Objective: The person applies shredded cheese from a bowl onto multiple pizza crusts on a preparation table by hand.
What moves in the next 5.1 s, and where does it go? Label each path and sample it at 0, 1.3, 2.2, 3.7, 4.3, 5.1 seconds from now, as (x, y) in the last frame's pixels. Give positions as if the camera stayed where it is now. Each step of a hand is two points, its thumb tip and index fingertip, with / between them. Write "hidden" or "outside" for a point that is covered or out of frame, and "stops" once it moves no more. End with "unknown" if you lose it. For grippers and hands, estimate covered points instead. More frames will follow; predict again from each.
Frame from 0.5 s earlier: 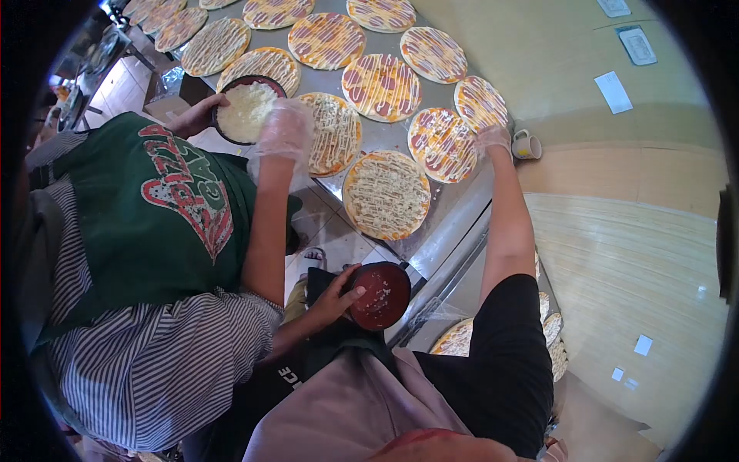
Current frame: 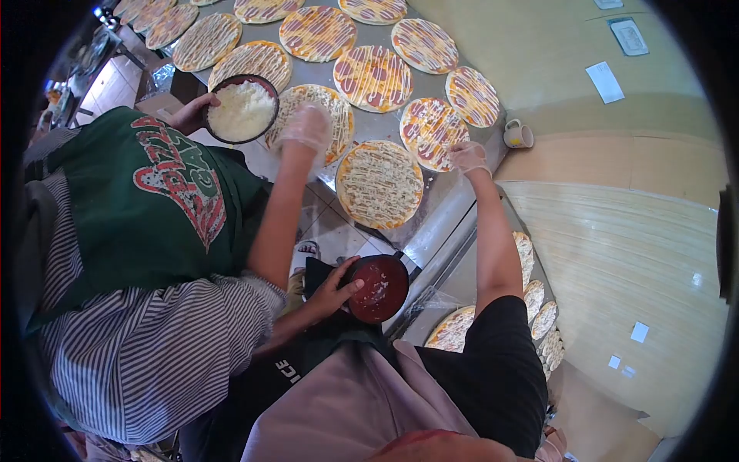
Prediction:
red and black bowl: (376, 289) (365, 291) (382, 270) (451, 286) (408, 263) (384, 289)
left hand: (359, 282)/(358, 260) (349, 286)/(348, 263) (358, 258)/(360, 243) (437, 299)/(448, 262) (392, 256)/(381, 232) (367, 281)/(366, 256)
right hand: (449, 153)/(449, 151) (470, 137)/(472, 137) (411, 254)/(404, 246) (413, 294)/(417, 286) (478, 206)/(477, 198) (468, 171)/(471, 171)

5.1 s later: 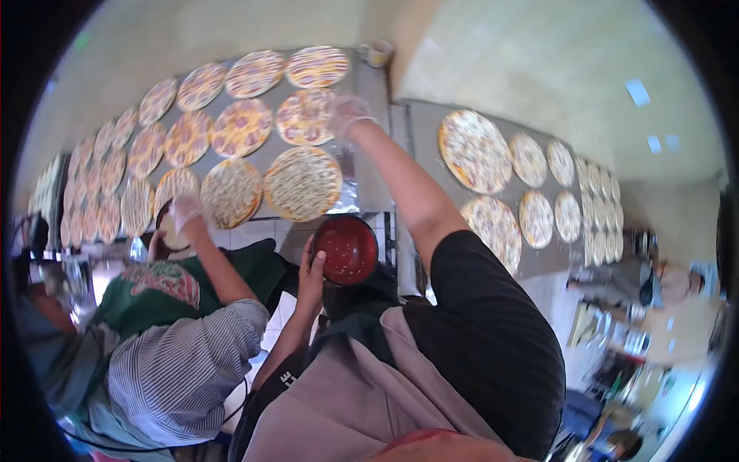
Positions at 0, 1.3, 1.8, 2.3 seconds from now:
red and black bowl: (345, 249) (557, 345) (577, 341) (574, 413)
left hand: (320, 253)/(315, 238) (564, 337)/(554, 327) (590, 336)/(581, 324) (584, 409)/(579, 405)
right hand: (330, 118)/(335, 115) (467, 403)/(474, 397) (473, 437)/(474, 436) (499, 455)/(495, 454)

